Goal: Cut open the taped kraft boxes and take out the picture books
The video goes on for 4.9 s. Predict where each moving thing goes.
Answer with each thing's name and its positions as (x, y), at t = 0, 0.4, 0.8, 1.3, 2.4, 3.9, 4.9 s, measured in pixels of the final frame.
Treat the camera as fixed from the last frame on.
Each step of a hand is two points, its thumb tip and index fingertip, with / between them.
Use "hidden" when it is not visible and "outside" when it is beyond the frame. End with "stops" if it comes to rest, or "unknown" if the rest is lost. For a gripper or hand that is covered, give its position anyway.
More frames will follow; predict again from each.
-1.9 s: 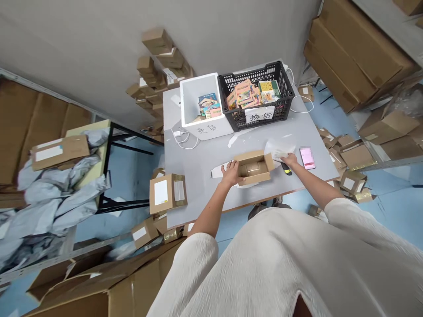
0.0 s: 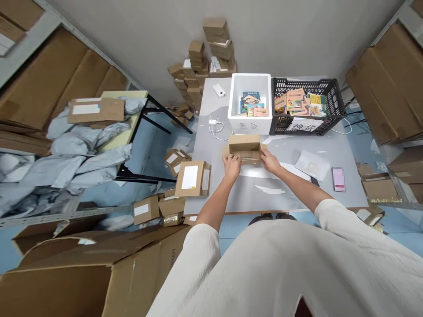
white foam wrap: (313, 165) (313, 165) (310, 162) (306, 163) (304, 166) (295, 171) (249, 155)
left hand: (240, 162)/(244, 162) (249, 163)/(252, 155) (282, 165)/(287, 160) (304, 173)/(305, 167) (293, 181)/(294, 180) (280, 174)/(284, 170) (246, 157)/(247, 153)
right hand: (263, 160)/(259, 160) (268, 159)/(263, 153) (306, 165)/(304, 159) (316, 168)/(315, 161) (311, 166)/(308, 167) (304, 172)/(303, 168) (253, 158)/(246, 151)

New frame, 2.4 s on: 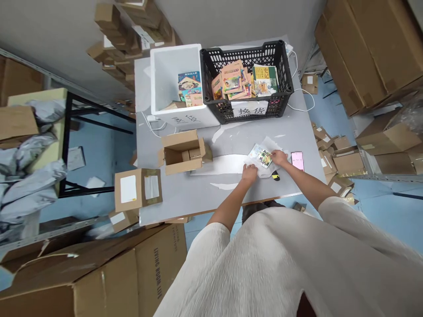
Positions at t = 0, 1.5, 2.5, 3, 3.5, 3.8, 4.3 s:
white foam wrap: (264, 156) (253, 164) (186, 157) (194, 155) (181, 152) stops
small picture book with pink back: (264, 158) (256, 164) (252, 162) (252, 162) (254, 164) (255, 161) (255, 160)
left hand: (254, 174)/(257, 171) (237, 169)/(242, 163) (182, 161)/(185, 156) (189, 156)/(193, 151) (225, 159)/(231, 151) (248, 171)/(254, 163) (253, 176)/(255, 167)
right hand: (272, 156)/(271, 156) (262, 164)/(263, 159) (193, 160)/(185, 153) (207, 151)/(201, 147) (253, 160)/(250, 154) (262, 169)/(262, 162) (259, 170)/(258, 163)

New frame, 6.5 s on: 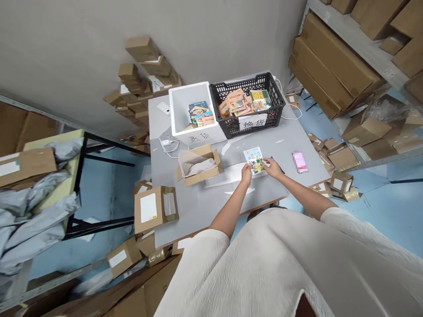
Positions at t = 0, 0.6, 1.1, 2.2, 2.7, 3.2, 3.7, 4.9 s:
open kraft box: (199, 166) (199, 166) (199, 166) (199, 166) (199, 166) (203, 167) (199, 165) (136, 173)
small picture book with pink back: (254, 160) (247, 159) (241, 144) (228, 99) stops
left hand: (251, 161)/(253, 163) (245, 167)/(245, 166) (240, 155)/(237, 152) (226, 135)/(226, 129) (206, 159)/(206, 153) (190, 183)/(185, 178) (197, 183)/(191, 171) (141, 197)/(101, 193)
right hand: (262, 165)/(261, 160) (255, 164)/(256, 163) (251, 153)/(249, 149) (243, 127)/(242, 128) (221, 150)/(220, 150) (220, 162)/(222, 163) (210, 169)/(215, 164) (171, 176)/(162, 166)

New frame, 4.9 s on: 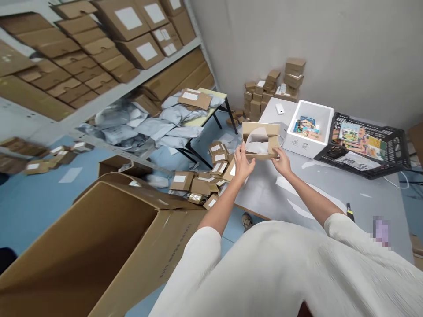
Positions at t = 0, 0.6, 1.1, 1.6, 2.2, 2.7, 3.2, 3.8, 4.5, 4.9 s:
open kraft box: (260, 143) (200, 159) hidden hidden hidden hidden hidden hidden hidden hidden
taped kraft box with white labels: (232, 171) (232, 171) (241, 172) (249, 173) (300, 188) (318, 200) (315, 199) (315, 199) (324, 194) (320, 199)
left hand: (253, 159)/(244, 142) (202, 173)/(193, 162) (228, 179)/(226, 169) (237, 182)/(238, 172) (288, 187)/(289, 176) (308, 195)/(310, 185) (306, 194)/(300, 183) (306, 195)/(301, 184) (314, 183)/(308, 178) (309, 192)/(305, 188)
right hand: (272, 159)/(271, 148) (225, 165)/(221, 157) (248, 165)/(249, 158) unknown

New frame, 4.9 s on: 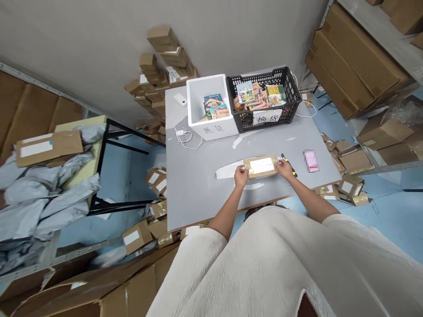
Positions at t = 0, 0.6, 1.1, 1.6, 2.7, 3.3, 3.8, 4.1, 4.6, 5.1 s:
taped kraft box with white labels: (261, 166) (261, 169) (261, 168) (260, 171) (260, 171) (260, 164) (261, 165) (262, 165) (247, 163) (251, 159)
left hand: (248, 167)/(245, 166) (249, 171)/(245, 169) (244, 166)/(241, 165) (248, 175)/(244, 173) (249, 171)/(241, 164) (248, 167)/(243, 164) (249, 169)/(244, 165) (250, 169)/(245, 162) (251, 164)/(246, 159) (242, 166)/(238, 157)
right hand: (275, 162)/(276, 163) (276, 166)/(277, 164) (277, 162)/(276, 162) (273, 170)/(276, 171) (271, 170)/(274, 158) (275, 163)/(276, 161) (275, 165)/(276, 162) (275, 165)/(277, 161) (258, 163)/(255, 159) (260, 162)/(262, 154)

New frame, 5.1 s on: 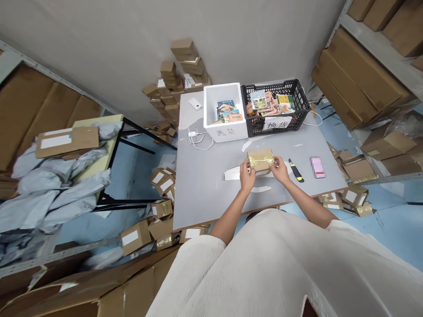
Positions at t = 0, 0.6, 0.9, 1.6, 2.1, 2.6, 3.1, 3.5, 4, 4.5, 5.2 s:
taped kraft box with white labels: (261, 161) (269, 162) (269, 161) (252, 164) (257, 167) (264, 168) (265, 168) (264, 169) (265, 169) (264, 169) (261, 170)
black and yellow utility knife: (296, 171) (296, 171) (296, 171) (296, 171) (296, 171) (296, 171) (293, 168) (292, 167) (297, 164) (271, 164) (264, 167)
left hand: (252, 168)/(249, 158) (260, 168)/(260, 161) (269, 170)/(276, 162) (250, 169)/(242, 161) (246, 175)/(242, 169) (254, 177)/(249, 169) (261, 178)/(260, 173) (259, 178)/(259, 173) (258, 179)/(260, 175) (256, 182)/(260, 175) (255, 185)/(260, 175)
right hand: (269, 165)/(271, 158) (278, 166)/(280, 160) (278, 166)/(280, 161) (268, 170)/(269, 167) (270, 172)/(271, 165) (282, 174)/(280, 170) (293, 174)/(293, 170) (292, 174)/(292, 170) (296, 163)/(294, 163) (272, 167)/(269, 165) (266, 169)/(266, 169)

